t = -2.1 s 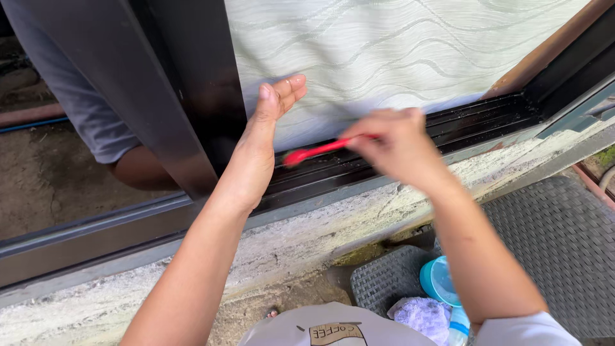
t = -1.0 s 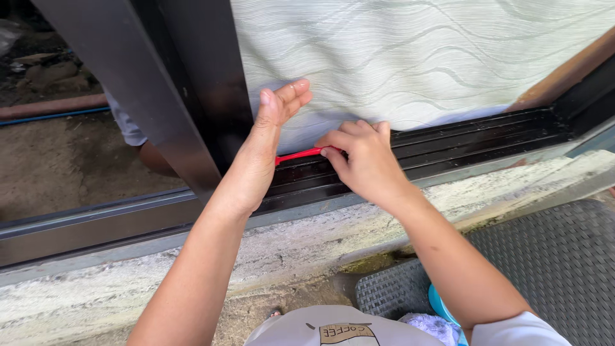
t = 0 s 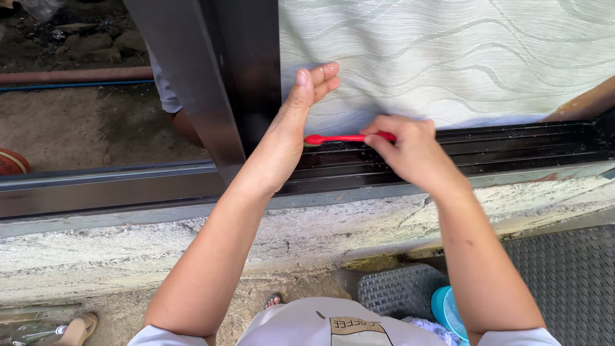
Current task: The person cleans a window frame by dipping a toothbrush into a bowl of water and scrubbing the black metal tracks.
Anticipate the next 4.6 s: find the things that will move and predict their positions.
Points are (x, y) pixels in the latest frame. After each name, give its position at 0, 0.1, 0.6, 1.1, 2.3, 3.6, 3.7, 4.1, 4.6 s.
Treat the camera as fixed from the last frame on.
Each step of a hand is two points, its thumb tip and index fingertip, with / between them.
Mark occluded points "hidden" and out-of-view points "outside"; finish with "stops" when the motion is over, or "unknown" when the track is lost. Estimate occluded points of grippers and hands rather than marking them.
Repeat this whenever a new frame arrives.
red toothbrush: (348, 138) (374, 137) (380, 140) (397, 141) (387, 154) (430, 163) (466, 162) (301, 169) (301, 173)
left hand: (300, 73)/(337, 66) (301, 74)/(337, 67) (298, 75)/(334, 66) (295, 70)/(336, 68) (298, 68)/(337, 68) (298, 77)/(334, 76) (297, 74)/(333, 77) (293, 71)/(336, 84) (291, 78)/(337, 89)
right hand: (372, 140)/(372, 136) (392, 138)/(391, 132) (398, 139)/(397, 135) (404, 141)/(406, 139) (414, 157)/(418, 152) (445, 169)/(447, 166) (470, 165)/(474, 161) (323, 170)/(327, 167) (326, 173)/(331, 171)

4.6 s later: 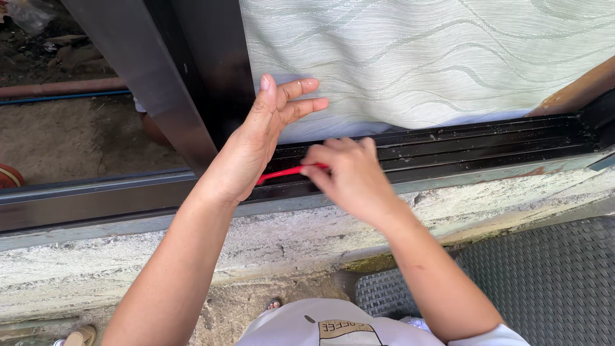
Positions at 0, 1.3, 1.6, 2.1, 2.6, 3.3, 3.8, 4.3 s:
red toothbrush: (286, 172) (403, 153) (311, 150) (318, 149) (474, 138) (371, 160) (425, 152) (527, 151)
left hand: (265, 75)/(319, 86) (268, 81)/(321, 84) (273, 83)/(320, 86) (262, 81)/(315, 83) (321, 106)/(335, 99) (355, 121)/(349, 109) stops
right hand: (312, 172)/(317, 170) (408, 155)/(412, 151) (331, 154)/(335, 152) (344, 150)/(348, 147) (479, 145)/(486, 145) (397, 166)/(408, 169) (445, 157)/(456, 158) (526, 160)/(532, 166)

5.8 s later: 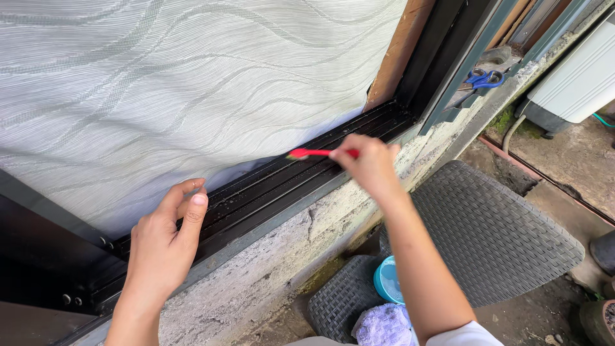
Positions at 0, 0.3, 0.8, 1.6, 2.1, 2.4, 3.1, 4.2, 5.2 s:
red toothbrush: (323, 153) (380, 124) (366, 130) (403, 118) (382, 123) (399, 107) (358, 143) (348, 153) (334, 157)
left hand: (203, 193)/(199, 184) (200, 194)/(196, 184) (200, 192)/(197, 184) (282, 189)/(259, 161) (276, 189)/(255, 163) (277, 188)/(255, 164) (273, 185)/(256, 162) stops
right hand: (333, 156)/(342, 158) (386, 125)/(394, 128) (371, 134)/(378, 135) (413, 124)/(416, 125) (398, 127)/(395, 124) (409, 117)/(404, 112) (373, 156)/(371, 150) (366, 170)/(358, 159) (355, 163)/(348, 153)

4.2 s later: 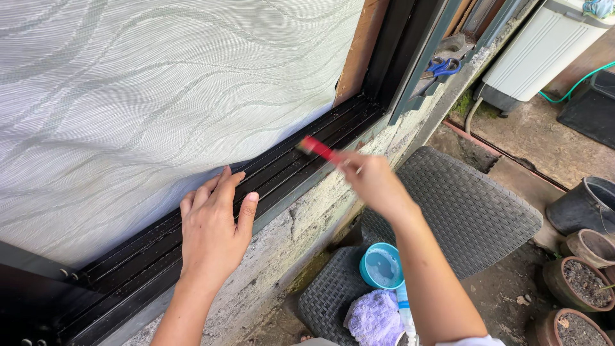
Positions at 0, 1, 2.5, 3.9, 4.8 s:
red toothbrush: (327, 153) (313, 159) (378, 112) (361, 132) (379, 125)
right hand: (346, 169)/(337, 158) (335, 163)/(326, 153) (390, 124)/(385, 117) (367, 146)/(362, 138) (385, 138)/(383, 127)

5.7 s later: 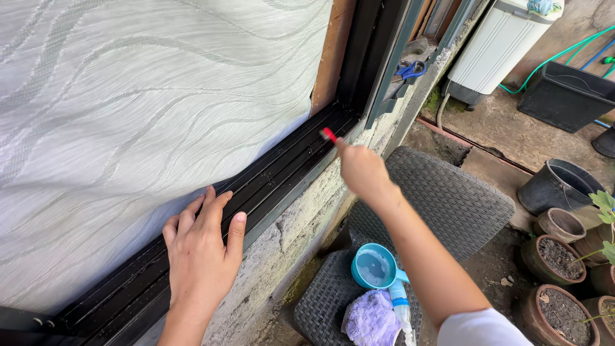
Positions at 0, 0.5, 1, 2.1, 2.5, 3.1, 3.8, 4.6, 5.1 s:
red toothbrush: (333, 138) (340, 132) (349, 112) (271, 202) (305, 167) (292, 176) (350, 144) (354, 141) (366, 123)
left hand: (242, 213)/(225, 195) (241, 216)/(227, 197) (240, 218)/(225, 199) (222, 212)/(218, 191) (217, 214)/(217, 193) (197, 224)/(200, 196) stops
right hand: (344, 150)/(345, 148) (348, 145)/(342, 133) (355, 119)/(351, 115) (306, 221)/(291, 196) (318, 184)/(308, 169) (308, 190)/(298, 175) (357, 160)/(355, 149) (362, 161)/(360, 144) (369, 141)/(365, 125)

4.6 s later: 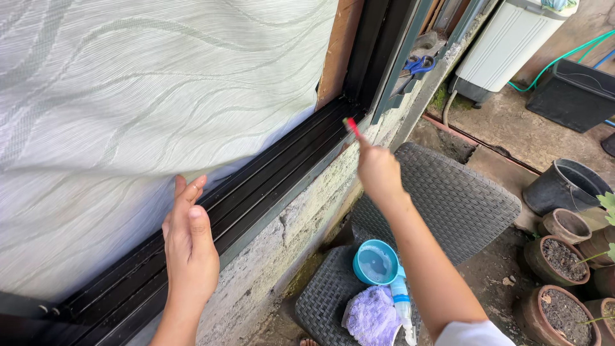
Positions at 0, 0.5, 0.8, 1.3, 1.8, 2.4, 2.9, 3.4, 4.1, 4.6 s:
red toothbrush: (357, 133) (369, 114) (359, 127) (361, 119) (328, 145) (297, 161) (343, 108) (285, 151) (106, 318) outside
left hand: (197, 206)/(201, 181) (195, 208)/(198, 183) (196, 208)/(202, 183) (196, 207)/(202, 184) (195, 208)/(202, 184) (193, 209)/(199, 185) (194, 214)/(201, 187) (127, 223)/(160, 192) outside/(45, 235) outside/(49, 243)
right hand: (364, 153)/(362, 136) (372, 132)/(368, 116) (368, 140)/(362, 125) (372, 130)/(368, 127) (351, 151)/(344, 141) (331, 165)/(323, 148) (353, 122)/(351, 122) (307, 175)/(289, 155) (175, 304)/(127, 298) (181, 329)/(128, 338)

